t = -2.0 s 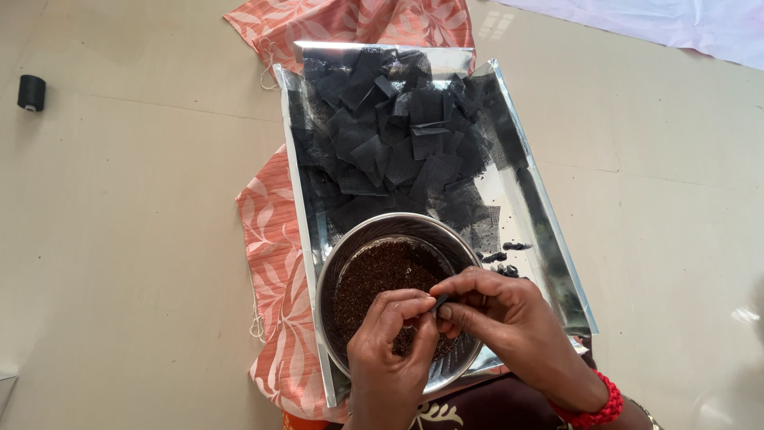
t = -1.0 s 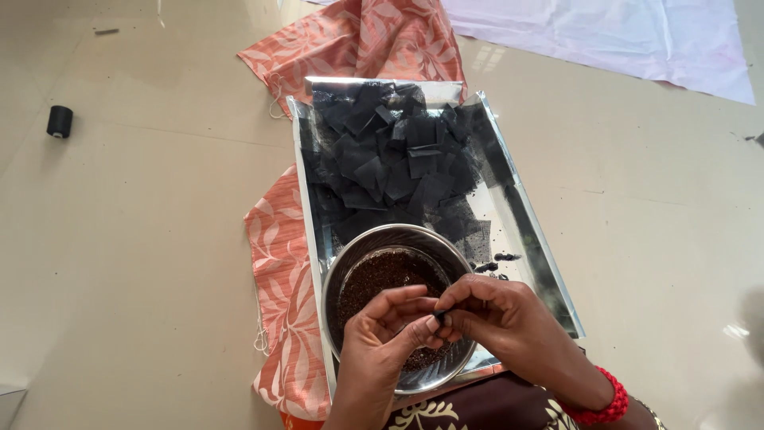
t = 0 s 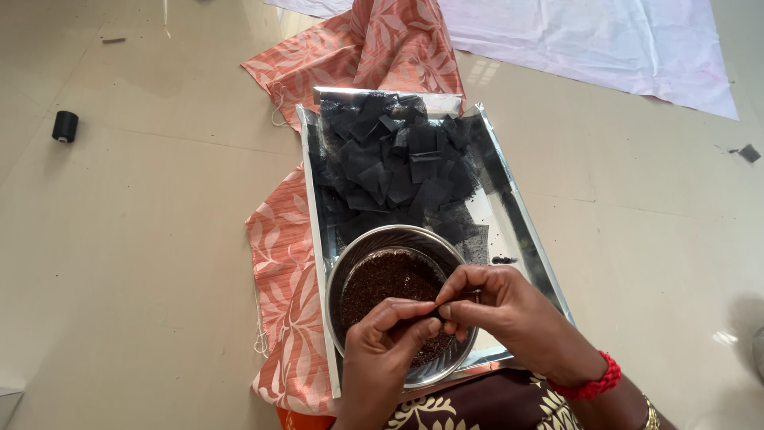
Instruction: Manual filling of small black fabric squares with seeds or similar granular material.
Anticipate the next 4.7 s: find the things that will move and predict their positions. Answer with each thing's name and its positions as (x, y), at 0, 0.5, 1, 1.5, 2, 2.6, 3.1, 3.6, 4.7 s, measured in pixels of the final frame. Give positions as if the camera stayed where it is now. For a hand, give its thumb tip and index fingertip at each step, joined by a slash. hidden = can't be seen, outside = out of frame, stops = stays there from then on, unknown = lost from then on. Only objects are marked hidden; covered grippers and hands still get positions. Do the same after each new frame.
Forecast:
black fabric seed bundle: (437, 313) (431, 316) (434, 322) (437, 329) (440, 335) (441, 332) (441, 329) hidden hidden
left hand: (433, 324)/(437, 310) (425, 320)/(426, 313) (429, 329)/(434, 325) (438, 332)/(438, 326) (434, 339)/(436, 336) (421, 329)/(428, 331) (436, 339)/(436, 336) (434, 354)/(435, 355) (452, 352)/(450, 342)
right hand: (448, 309)/(439, 309) (441, 317)/(435, 316) (459, 345)/(433, 302) (450, 313)/(463, 347) (452, 348)/(449, 329) (447, 352)/(425, 305) (449, 322)/(464, 349) (447, 354)/(460, 352) (463, 333)/(484, 369)

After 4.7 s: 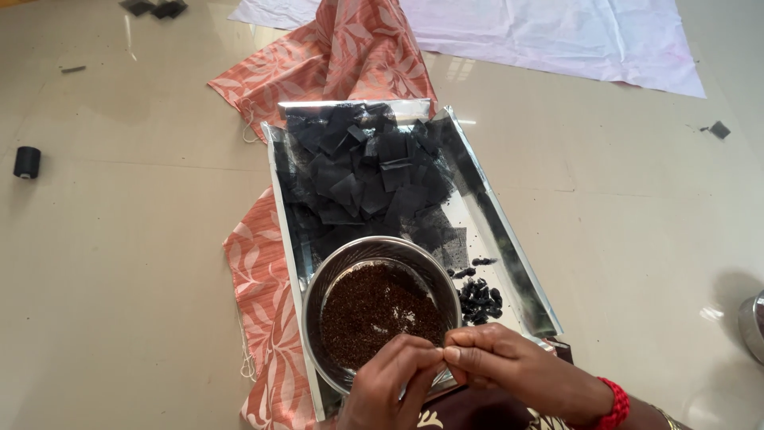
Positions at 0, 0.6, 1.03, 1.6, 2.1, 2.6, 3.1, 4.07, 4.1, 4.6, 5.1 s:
black fabric square: hidden hidden (464, 235) (417, 277) (347, 227) (355, 233) (355, 233) (375, 239) (374, 237) (338, 234) (338, 234)
black fabric square: hidden hidden hidden hidden (433, 225) (438, 230) (462, 214) (459, 235) (459, 236) (414, 282) (374, 300)
left hand: (440, 368)/(438, 357) (417, 338)/(422, 319) (416, 329)/(422, 314) (417, 298)/(420, 294) (335, 234)/(326, 221) (337, 252)/(330, 231) (413, 289)/(415, 274) (371, 230)/(375, 230) (365, 229)/(368, 228) (402, 286)/(411, 280) (359, 298)/(368, 292)
right hand: (450, 347)/(474, 382) (460, 237)/(462, 220) (472, 232)/(479, 232) (433, 280)/(426, 260) (453, 221)/(444, 205) (451, 228)/(445, 216) (471, 225)/(472, 206) (458, 253)/(452, 224) (459, 253)/(453, 224) (423, 294)/(414, 261) (414, 359)/(388, 352)

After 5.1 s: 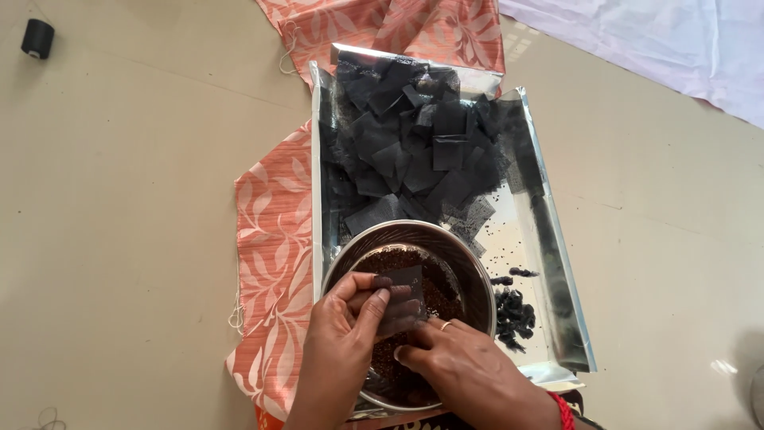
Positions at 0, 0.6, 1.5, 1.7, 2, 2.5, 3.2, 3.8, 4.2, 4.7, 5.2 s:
black fabric square: (400, 296) (422, 315) (430, 319) (418, 305) (419, 303) (441, 296) (443, 306) (456, 306) (456, 313) (457, 322) (445, 320)
left hand: (384, 291)/(394, 286) (407, 309)/(421, 297) (419, 313)/(434, 305) (405, 299)/(421, 291) (403, 297)/(418, 289) (427, 297)/(440, 298) (435, 322)/(437, 306) (449, 317)/(441, 295) (446, 316)/(438, 292) (446, 322)/(446, 313) (444, 326)/(445, 320)
right hand: (425, 366)/(398, 350) (464, 337)/(454, 327) (464, 322)/(452, 311) (460, 341)/(452, 327) (449, 334)/(444, 297) (461, 310)/(453, 299) (459, 317)/(451, 301) (461, 315)/(457, 301) (463, 320)/(453, 307) (466, 325)/(461, 321) (453, 331)/(450, 320)

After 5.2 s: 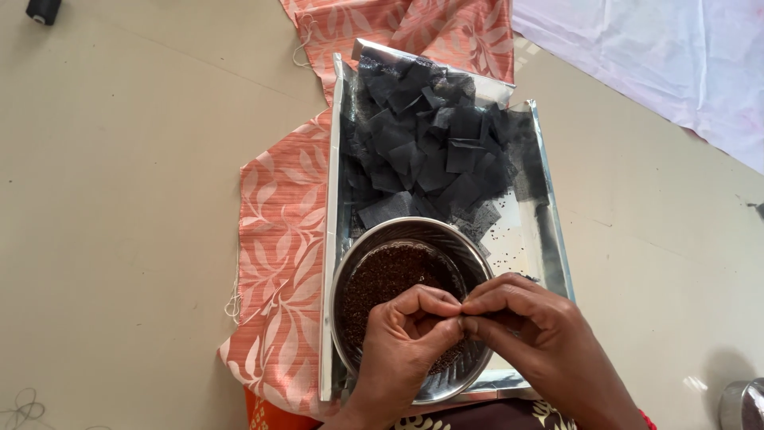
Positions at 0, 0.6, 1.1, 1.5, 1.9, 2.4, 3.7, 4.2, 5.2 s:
black fabric square: (462, 318) (468, 330) (474, 333) (478, 336) (475, 337) (471, 338) hidden (435, 351) hidden
left hand: (460, 323)/(461, 317) (460, 323)/(457, 314) (459, 319)/(459, 314) (470, 341)/(465, 330) (452, 322)/(445, 311) (468, 343)/(456, 326) (425, 356)/(414, 332) (417, 350)/(403, 332) (463, 347)/(459, 312)
right hand: (470, 328)/(466, 318) (476, 345)/(473, 333) (488, 336)/(466, 308) (479, 332)/(491, 352) (481, 360)/(458, 301) (473, 326)/(485, 358) (458, 383)/(452, 334) (446, 358)/(458, 370) (503, 328)/(515, 341)

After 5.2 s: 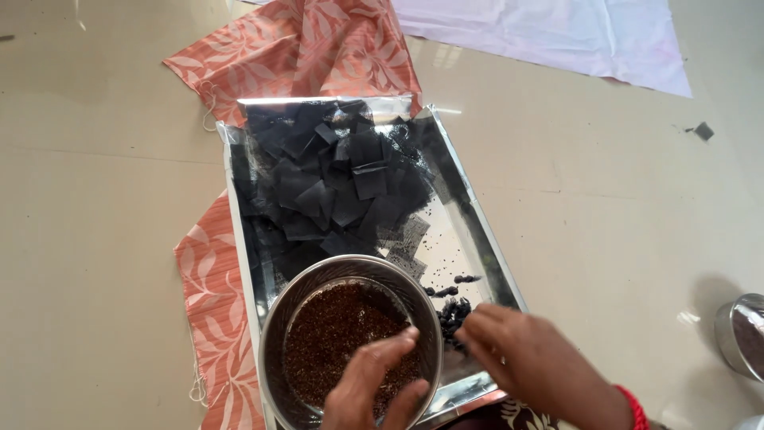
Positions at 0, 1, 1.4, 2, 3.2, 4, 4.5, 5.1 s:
black fabric square: (406, 265) (425, 271) (371, 325) (360, 340) (374, 347) (372, 339) (387, 357) (399, 358)
left hand: (420, 379)/(409, 344) (383, 339)/(377, 306) (359, 327)/(363, 322) (340, 334)/(352, 320) (373, 343)/(388, 327) (366, 337)/(376, 326) (373, 353)/(385, 345) (387, 360)/(398, 353)
right hand: (456, 348)/(473, 357) (436, 287)/(439, 289) (404, 325)/(402, 312) (390, 392)/(372, 380) (400, 350)/(387, 339) (399, 351)/(389, 336) (408, 366)/(398, 353) (416, 363)/(408, 353)

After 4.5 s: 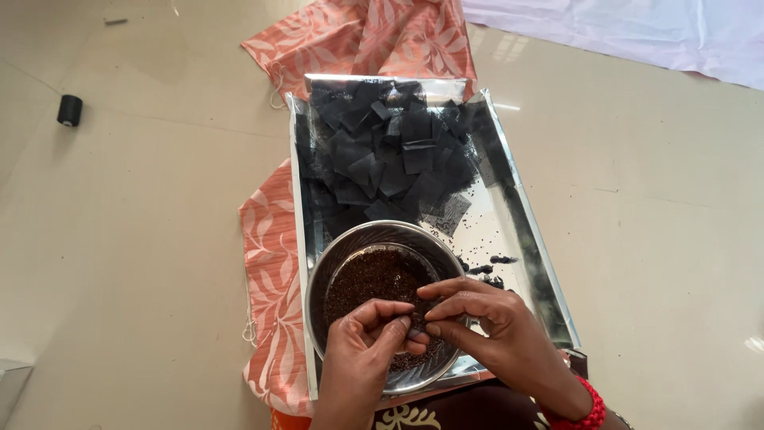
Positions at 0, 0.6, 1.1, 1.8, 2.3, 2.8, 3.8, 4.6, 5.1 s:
black fabric square: (418, 320) (429, 322) (441, 315) (434, 329) (453, 331) (456, 366) (448, 359) (452, 358) (455, 357)
left hand: (405, 316)/(417, 311) (418, 323)/(429, 319) (422, 322)/(428, 312) (434, 337)/(425, 328) (441, 337)/(443, 328) (446, 363)/(451, 352) (438, 360)/(437, 350) (454, 364)/(442, 352) (443, 352)/(428, 341)
right hand: (437, 329)/(429, 317) (445, 329)/(438, 319) (453, 328)/(447, 297) (446, 343)/(438, 323) (463, 334)/(452, 326) (462, 367)/(457, 364) (458, 358)/(450, 345) (466, 349)/(466, 385) (463, 377)/(465, 355)

